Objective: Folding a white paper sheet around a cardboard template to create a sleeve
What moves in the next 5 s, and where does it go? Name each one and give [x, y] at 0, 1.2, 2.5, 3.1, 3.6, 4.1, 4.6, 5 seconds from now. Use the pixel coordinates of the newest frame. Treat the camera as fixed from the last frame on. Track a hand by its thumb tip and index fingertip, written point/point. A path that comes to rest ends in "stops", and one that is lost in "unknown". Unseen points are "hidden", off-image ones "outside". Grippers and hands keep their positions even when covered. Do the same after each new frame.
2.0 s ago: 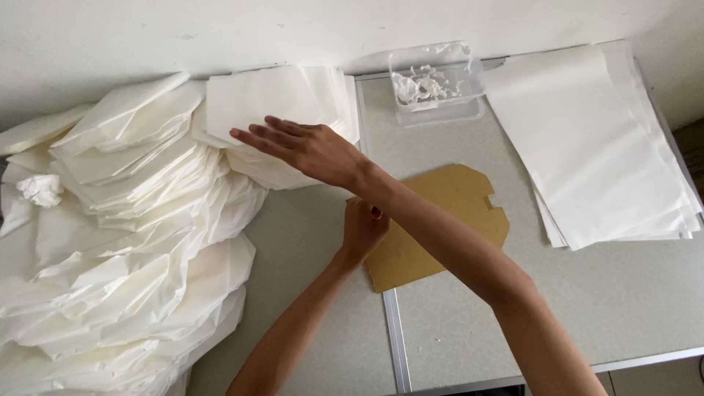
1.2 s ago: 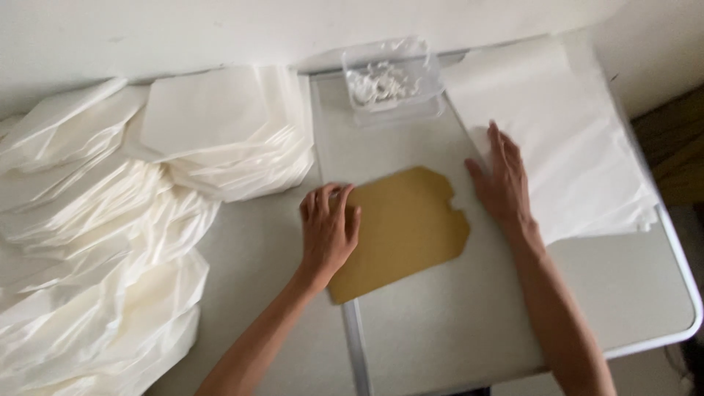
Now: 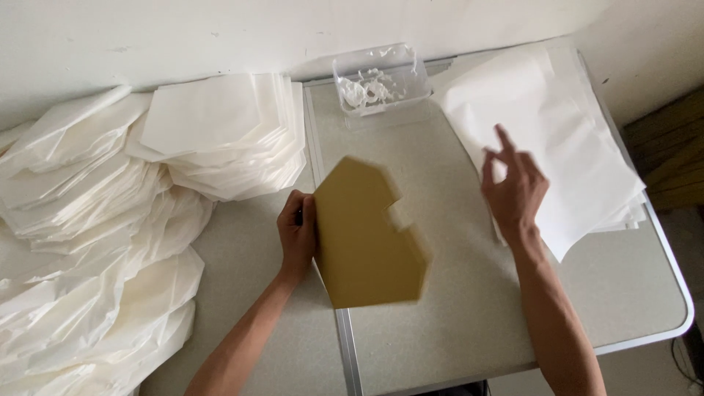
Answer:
brown cardboard template: [363, 236] [325, 234] [386, 206] [378, 204] [383, 202] stops
white paper sheet: [533, 154] [397, 201] [387, 234] stops
left hand: [306, 195]/[318, 208] [226, 220]/[262, 223] [336, 207]/[336, 187] [335, 214]/[333, 188] [344, 213]/[336, 188] [336, 216]/[335, 188] [332, 224]/[326, 188] [329, 219]/[333, 185]
right hand: [493, 155]/[498, 128] [411, 226]/[410, 185] [405, 214]/[435, 149] [412, 215]/[437, 152] [409, 205]/[440, 147] [412, 205]/[436, 150] [418, 209]/[425, 166] [423, 199]/[429, 160]

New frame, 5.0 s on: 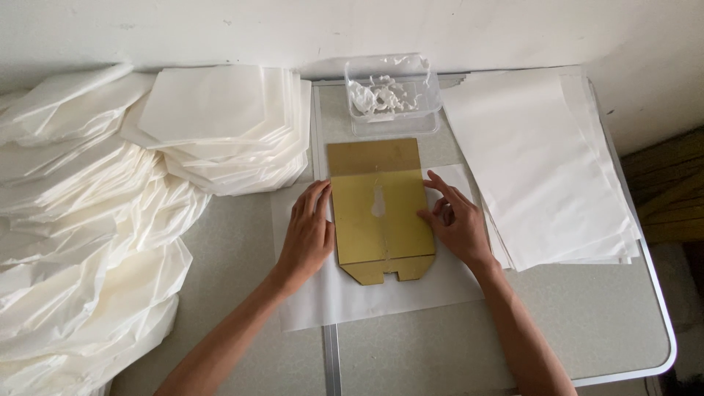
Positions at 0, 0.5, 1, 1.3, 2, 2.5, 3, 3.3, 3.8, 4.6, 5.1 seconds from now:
white paper sheet: [382, 246] [380, 245] [380, 245] [380, 245] [381, 246] [379, 246] [359, 249] stops
left hand: [325, 223]/[332, 189] [334, 225]/[332, 189] [332, 223]/[332, 187] [330, 225]/[331, 188] [329, 225]/[331, 188] [329, 224]/[329, 188] [331, 225]/[330, 189] [331, 226]/[330, 188] [331, 226]/[330, 187] [407, 179]/[417, 174] [403, 181]/[419, 177]
right hand: [422, 212]/[432, 173] [424, 208]/[431, 171] [422, 212]/[433, 172] [422, 211]/[433, 171] [453, 199]/[471, 166] [436, 202]/[458, 150] [400, 213]/[396, 176] [383, 235]/[380, 198] [381, 251]/[378, 204] [392, 238]/[407, 197] [398, 287]/[394, 245]

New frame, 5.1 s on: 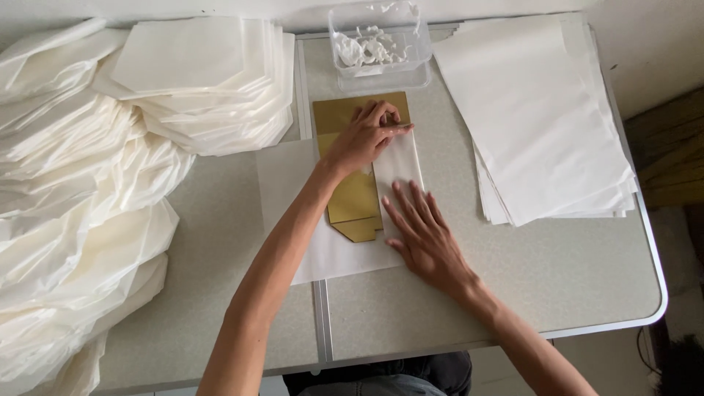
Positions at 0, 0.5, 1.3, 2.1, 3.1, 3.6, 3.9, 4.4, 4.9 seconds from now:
left hand: [392, 138]/[408, 133] [390, 131]/[408, 127] [396, 134]/[399, 126] [382, 187]/[375, 140] [378, 184]/[366, 142] [380, 182]/[358, 137] stops
right hand: [385, 242]/[381, 200] [419, 306]/[416, 249] [395, 162]/[427, 96] [407, 212]/[424, 142] [369, 79]/[372, 54] [386, 133]/[371, 130] [395, 131]/[374, 122] [392, 135]/[369, 119] [390, 141]/[369, 132]

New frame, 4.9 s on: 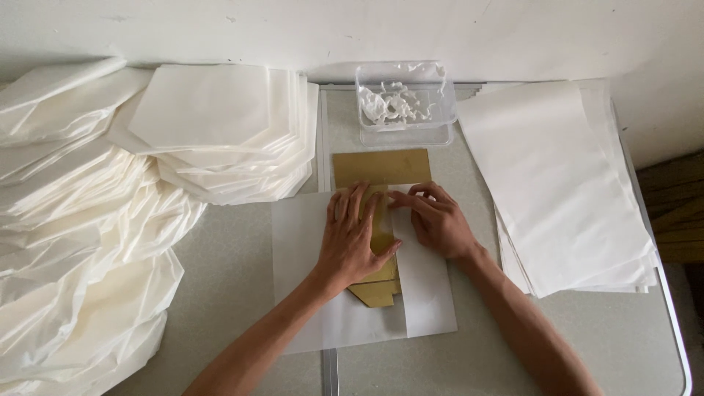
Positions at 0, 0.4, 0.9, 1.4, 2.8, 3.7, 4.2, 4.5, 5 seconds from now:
left hand: [400, 244]/[379, 197] [400, 244]/[380, 197] [399, 243]/[379, 197] [399, 244]/[379, 197] [399, 246]/[379, 197] [399, 245]/[379, 197] [399, 244]/[379, 196] [398, 245]/[379, 196] [399, 245]/[392, 205]
right hand: [413, 205]/[392, 195] [419, 198]/[397, 200] [418, 195]/[395, 193] [419, 211]/[394, 195] [417, 203]/[394, 182] [408, 200]/[393, 192] [416, 209]/[397, 195] [420, 205]/[399, 172] [423, 214]/[402, 223]

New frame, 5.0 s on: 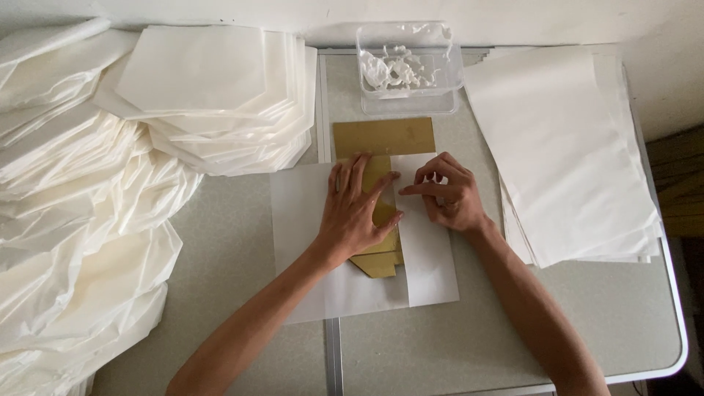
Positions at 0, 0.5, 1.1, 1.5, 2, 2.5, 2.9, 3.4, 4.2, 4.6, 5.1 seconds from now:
left hand: [401, 216]/[394, 176] [380, 216]/[393, 175] [381, 215]/[397, 174] [385, 216]/[399, 186] [384, 214]/[400, 182] [380, 209]/[402, 182] stops
right hand: [426, 184]/[404, 193] [425, 210]/[405, 220] [433, 186]/[407, 184] [391, 110]/[386, 73] [395, 114]/[389, 85] [418, 214]/[407, 211] [427, 221]/[405, 221] [433, 221]/[405, 202] [434, 240]/[402, 238] [433, 229]/[406, 236] [432, 226]/[408, 232]

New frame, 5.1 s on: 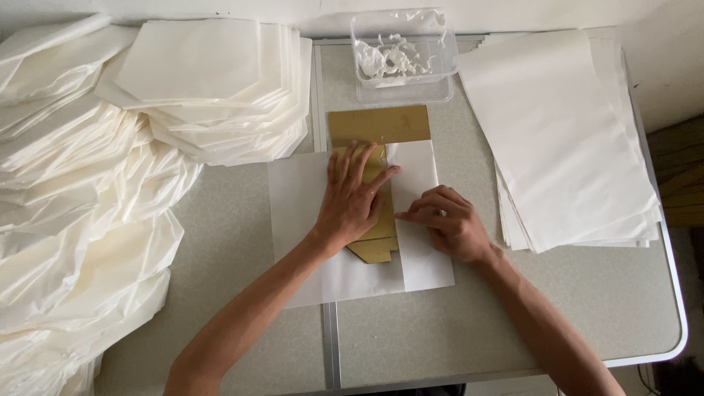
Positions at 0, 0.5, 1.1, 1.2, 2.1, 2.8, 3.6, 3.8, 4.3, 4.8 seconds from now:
left hand: [377, 196]/[395, 171] [380, 196]/[396, 169] [384, 198]/[398, 172] [381, 196]/[396, 171] [380, 196]/[396, 168] [377, 197]/[395, 170] [378, 195]/[395, 173] [378, 194]/[394, 172] [379, 196]/[395, 176] [393, 200]/[398, 170]
right hand: [426, 212]/[401, 218] [437, 225]/[409, 235] [425, 171]/[413, 168] [418, 129]/[413, 124] [459, 153]/[416, 161] [425, 242]/[402, 237] [413, 249]/[401, 238] [417, 257]/[399, 249] [421, 234]/[409, 228] [409, 268]/[402, 245]

